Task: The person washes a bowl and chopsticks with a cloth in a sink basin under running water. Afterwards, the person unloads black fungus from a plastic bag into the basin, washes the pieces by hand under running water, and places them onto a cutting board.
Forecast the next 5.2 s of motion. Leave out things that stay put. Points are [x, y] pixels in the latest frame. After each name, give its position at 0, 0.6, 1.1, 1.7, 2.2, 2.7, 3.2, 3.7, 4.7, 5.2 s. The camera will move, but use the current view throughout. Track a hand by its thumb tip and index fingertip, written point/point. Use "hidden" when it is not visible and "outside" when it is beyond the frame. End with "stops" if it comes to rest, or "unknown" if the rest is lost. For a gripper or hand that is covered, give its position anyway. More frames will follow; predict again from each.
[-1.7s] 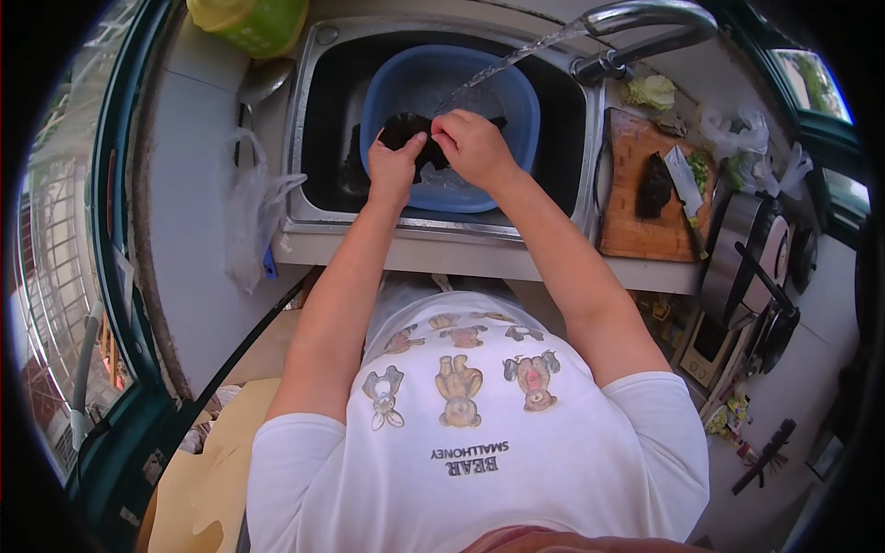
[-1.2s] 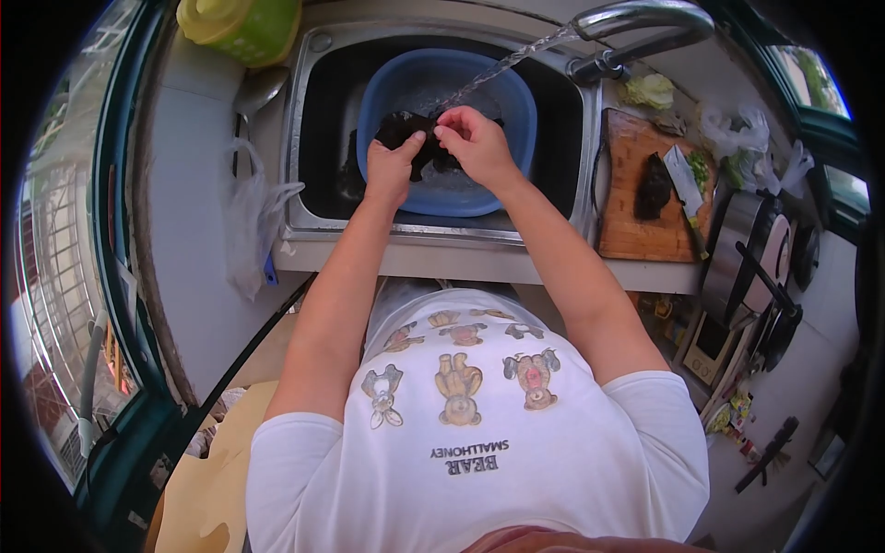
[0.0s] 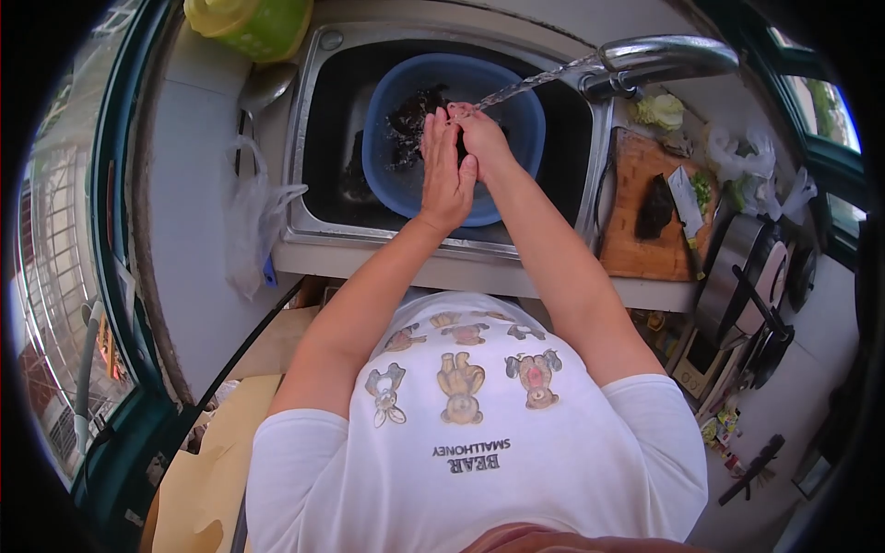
large black fungus piece: [418, 122] [403, 139] [553, 162] [658, 204] stops
small black fungus piece: hidden hidden [415, 156] [441, 175] [428, 147] [427, 131] [445, 154] [435, 157] [442, 154] [432, 135]
left hand: [470, 159]/[456, 121] [386, 118]/[405, 128] [415, 136]/[409, 141] [445, 172]/[449, 161] [429, 147]/[420, 130] [428, 136]/[436, 134] [441, 159]/[437, 151] [434, 163]/[435, 152] [439, 158]/[440, 150] [432, 142]/[435, 130]
right hand: [451, 110]/[446, 106] [416, 152]/[410, 144] [593, 174]/[590, 158] [572, 194]/[569, 180] [442, 140]/[437, 136] [439, 155]/[432, 140] [453, 157]/[449, 144] [449, 168]/[446, 156] [456, 155]/[454, 156] [455, 119]/[451, 122]

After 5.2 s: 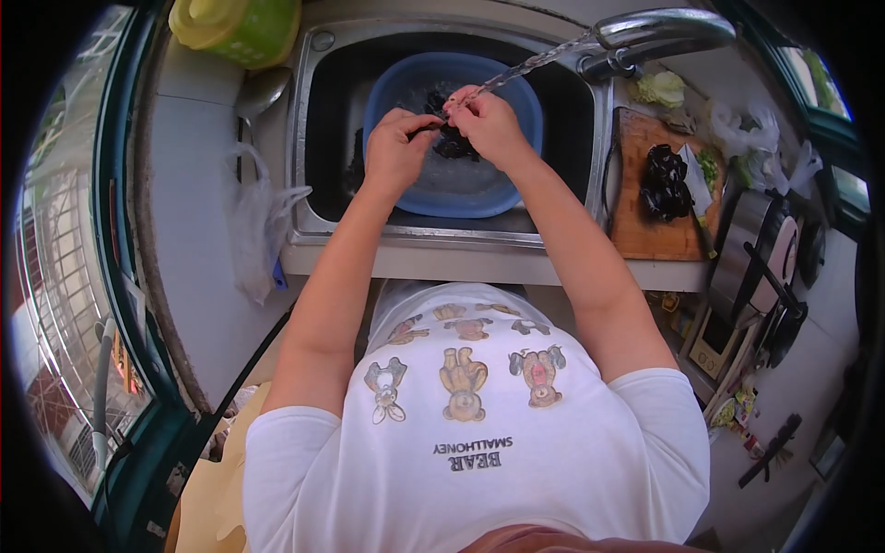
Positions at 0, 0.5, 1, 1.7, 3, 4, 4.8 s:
small black fungus piece: [431, 127] [444, 117] [432, 123] [658, 170] hidden hidden hidden
black fungus piece: hidden hidden hidden [436, 129] [442, 126] [443, 151] [437, 143]
left hand: [433, 134]/[435, 122] [436, 99]/[444, 107] [422, 119]/[432, 123] [440, 156]/[436, 151] [426, 148]/[425, 133] [431, 143]/[434, 137] [446, 154]/[446, 136]
right hand: [454, 109]/[450, 112] [446, 114]/[444, 124] [428, 120]/[424, 125] [662, 169]/[671, 165] [454, 120]/[460, 116] [440, 133]/[439, 131] [454, 147]/[452, 141]

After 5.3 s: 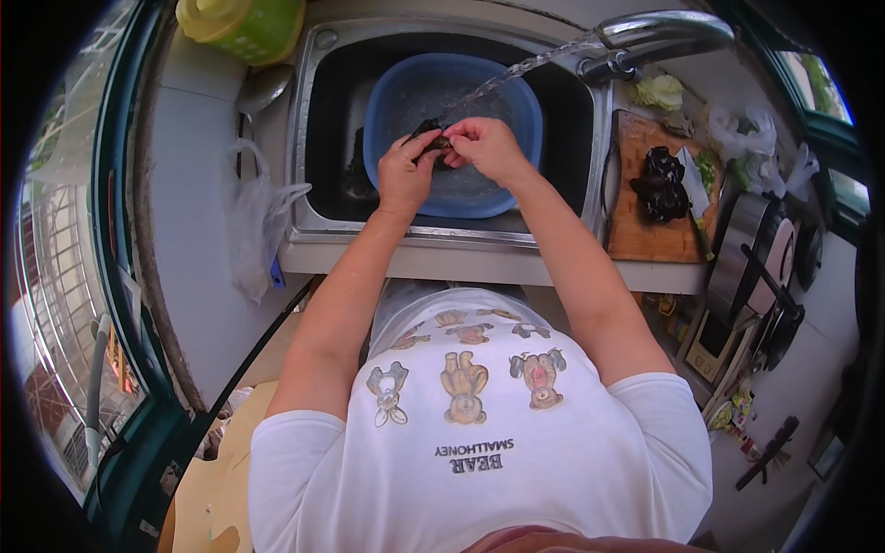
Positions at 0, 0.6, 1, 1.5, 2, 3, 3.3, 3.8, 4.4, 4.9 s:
black fungus piece: [434, 138] [442, 148] [439, 142] [442, 160] [433, 133] [660, 160] [663, 153] stops
black fungus piece: hidden hidden hidden hidden hidden [449, 139] [457, 150] [457, 141] [432, 151] [438, 136]
left hand: [436, 151]/[438, 133] [431, 153]/[431, 136] [438, 131]/[442, 129] [427, 136]/[436, 144] [426, 137]/[434, 141] [451, 147]/[430, 124] [455, 159]/[443, 142] [455, 150]/[443, 117] [423, 139]/[428, 131] [439, 140]/[438, 126]
right hand: [452, 139]/[444, 138] [454, 122]/[453, 123] [439, 119]/[441, 116] [426, 134]/[426, 139] [443, 121]/[443, 126] [656, 171]/[678, 148] [655, 193]/[674, 171] [458, 131]/[453, 122] [452, 144]/[446, 127] [447, 134]/[451, 119]

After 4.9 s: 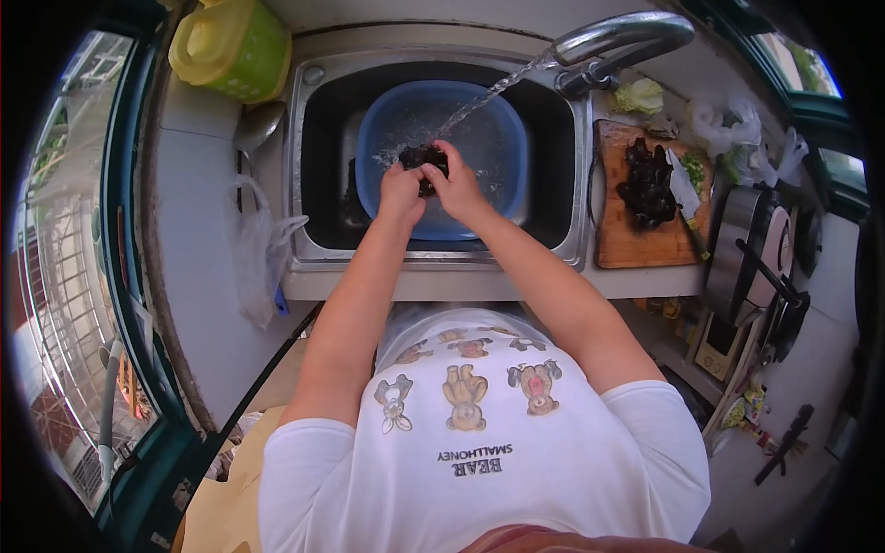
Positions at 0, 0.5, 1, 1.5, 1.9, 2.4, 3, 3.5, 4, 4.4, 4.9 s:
black fungus piece: [423, 163] [443, 161] [428, 184] [439, 169] [375, 181] [381, 200] [619, 172] hidden hidden hidden hidden
pile of black fungus: [646, 184] [646, 184] [646, 184] [646, 184] [646, 184] [646, 184] [646, 184] [648, 176] [548, 154] [415, 188] [369, 185]
left hand: [425, 167]/[424, 154] [432, 149]/[432, 150] [416, 158]/[421, 164] [424, 152]/[427, 149] [344, 150]/[360, 156] [365, 153]/[370, 162] [631, 168]/[609, 138] [656, 214]/[675, 185] [581, 172]/[582, 153] [436, 193]/[429, 180] [383, 185]/[372, 171]
right hand: [430, 161]/[434, 146] [447, 161]/[452, 163] [428, 160]/[438, 168] [624, 74]/[634, 62] [585, 139]/[588, 115] [590, 221]/[594, 187] [683, 230]/[687, 215] [687, 195]/[666, 189] [691, 230]/[690, 221] [634, 204]/[662, 187] [617, 167]/[625, 146]

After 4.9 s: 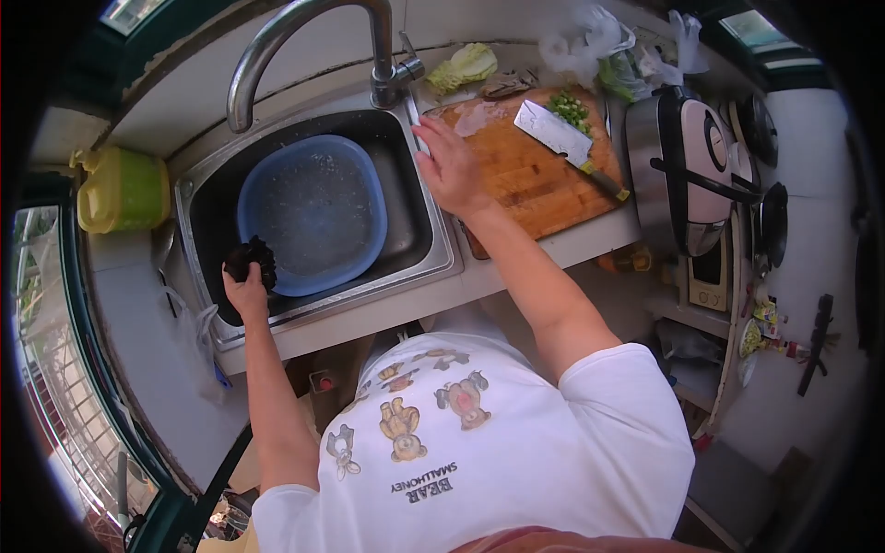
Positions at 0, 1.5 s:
right hand: [421, 155]/[420, 130] [309, 253]/[303, 217]

